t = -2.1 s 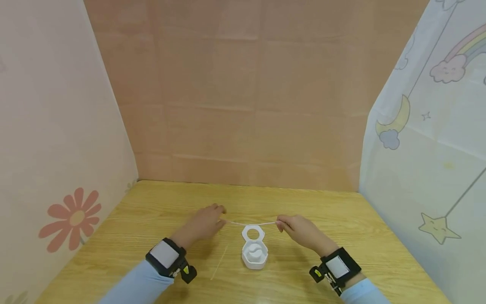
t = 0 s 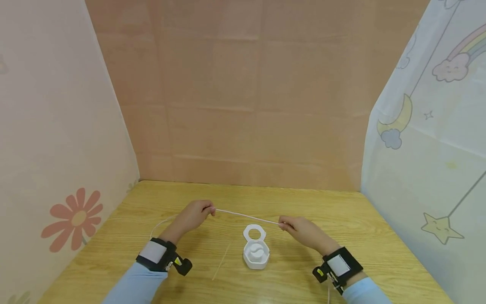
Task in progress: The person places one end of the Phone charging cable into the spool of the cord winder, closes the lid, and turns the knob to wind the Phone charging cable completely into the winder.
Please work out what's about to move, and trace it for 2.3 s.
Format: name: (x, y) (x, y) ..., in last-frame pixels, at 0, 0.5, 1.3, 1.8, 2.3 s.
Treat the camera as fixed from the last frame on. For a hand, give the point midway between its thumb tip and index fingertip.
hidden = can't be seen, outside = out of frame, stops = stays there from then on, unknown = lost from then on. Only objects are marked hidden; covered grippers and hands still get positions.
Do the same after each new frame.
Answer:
white phone charging cable: (243, 215) (241, 237) (245, 229) (250, 218) (251, 214)
left hand: (216, 214) (242, 221) (258, 232) (245, 221) (245, 219)
right hand: (285, 232) (278, 232) (273, 235) (289, 234) (296, 235)

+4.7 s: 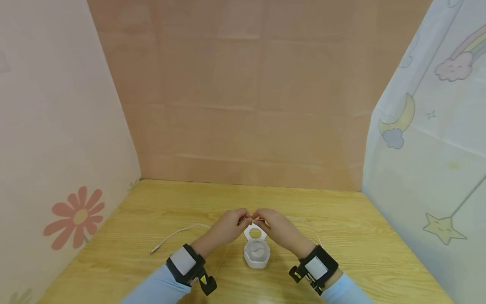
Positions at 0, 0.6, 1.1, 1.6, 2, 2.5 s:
white phone charging cable: (255, 219) (266, 212) (276, 213) (300, 225) (298, 225) (302, 222)
left hand: (254, 225) (242, 222) (232, 220) (241, 221) (246, 227) (222, 221)
right hand: (256, 225) (279, 217) (287, 217) (259, 216) (250, 227) (267, 226)

